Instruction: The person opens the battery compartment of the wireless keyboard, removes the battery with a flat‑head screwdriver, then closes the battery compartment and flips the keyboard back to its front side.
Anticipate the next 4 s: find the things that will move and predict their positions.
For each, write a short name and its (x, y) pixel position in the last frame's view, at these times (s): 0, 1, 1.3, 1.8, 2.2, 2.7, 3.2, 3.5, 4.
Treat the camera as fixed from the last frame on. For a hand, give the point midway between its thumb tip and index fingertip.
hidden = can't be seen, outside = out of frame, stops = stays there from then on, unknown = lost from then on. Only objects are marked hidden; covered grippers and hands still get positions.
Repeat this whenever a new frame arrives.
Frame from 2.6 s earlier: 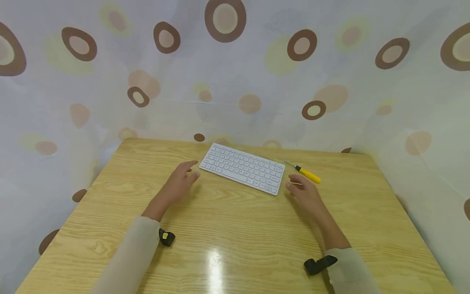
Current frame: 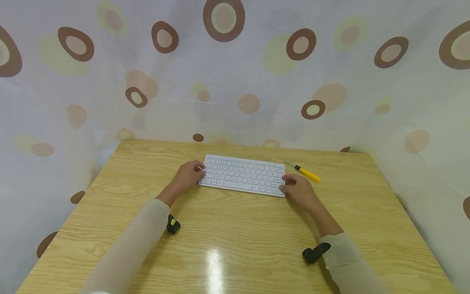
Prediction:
white wireless keyboard: (242, 176) (247, 194) (248, 199) (248, 201) (248, 200) (248, 200) (245, 196) (243, 190) (233, 177)
left hand: (212, 170) (212, 194) (212, 199) (210, 192) (210, 183) (212, 183) (210, 178) (210, 169) (205, 146)
right hand: (284, 181) (292, 196) (293, 201) (294, 206) (295, 209) (295, 211) (293, 208) (290, 204) (275, 199)

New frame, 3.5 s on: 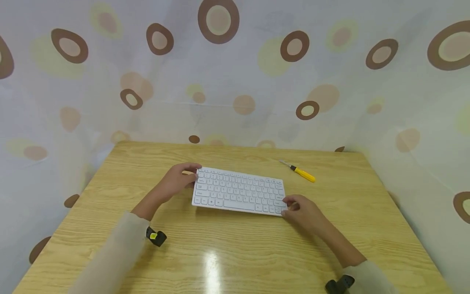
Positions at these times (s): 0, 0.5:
white wireless keyboard: (239, 191) (229, 178)
left hand: (206, 170) (202, 148)
right hand: (286, 204) (272, 199)

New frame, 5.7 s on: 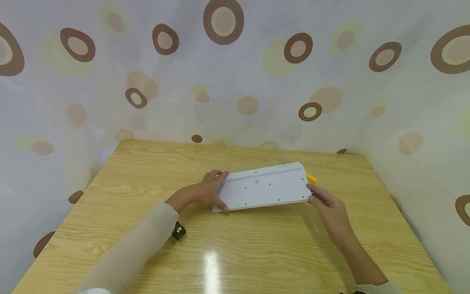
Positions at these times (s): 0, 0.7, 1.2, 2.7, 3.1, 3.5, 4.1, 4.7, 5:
white wireless keyboard: (262, 187) (254, 193) (253, 196) stops
small white battery cover: (285, 166) (281, 178) (280, 182) stops
left hand: (235, 188) (229, 189) (229, 189) (244, 179) (261, 178) (276, 181) (283, 183) stops
right hand: (310, 188) (299, 199) (299, 206) (296, 189) (295, 184) stops

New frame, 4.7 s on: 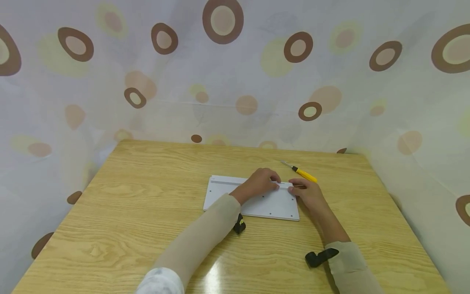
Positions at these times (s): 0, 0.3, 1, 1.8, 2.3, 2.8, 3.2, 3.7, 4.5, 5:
small white battery cover: (280, 185) (281, 185) (281, 185) (283, 183) (263, 173) (234, 165) (218, 165) (205, 167) stops
left hand: (283, 183) (284, 183) (283, 182) (283, 180) (264, 171) (238, 164) (224, 164) (210, 165) (211, 166) (220, 165)

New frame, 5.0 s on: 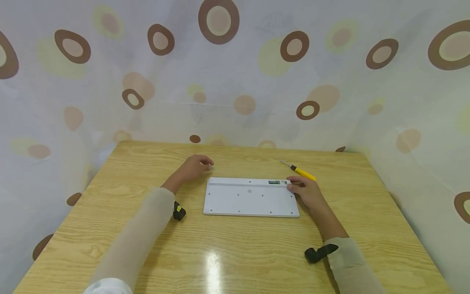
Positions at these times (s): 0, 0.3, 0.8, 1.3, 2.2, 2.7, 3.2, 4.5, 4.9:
yellow-handled screwdriver: (299, 171) (299, 171) (299, 171) (299, 171) (299, 171) (299, 171) (299, 171) (307, 167) (308, 166)
left hand: (218, 165) (231, 167) (253, 173) (267, 178) (272, 180) stops
right hand: (291, 181) (291, 180) (291, 180) (291, 180) (305, 169) (310, 173) (310, 174) (318, 164) (319, 158)

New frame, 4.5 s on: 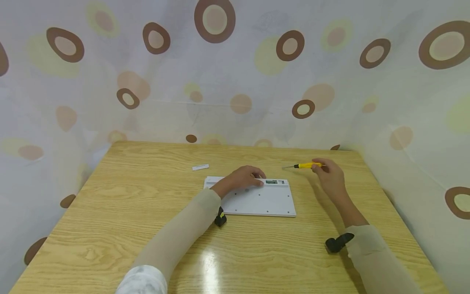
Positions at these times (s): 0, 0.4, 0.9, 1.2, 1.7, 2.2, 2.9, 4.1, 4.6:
yellow-handled screwdriver: (303, 166) (304, 164) (298, 167) (294, 169) (286, 168) (289, 167) (300, 176) stops
right hand: (313, 162) (315, 157) (308, 156) (303, 156) (290, 156) (293, 156) (313, 167) (313, 171) (317, 170)

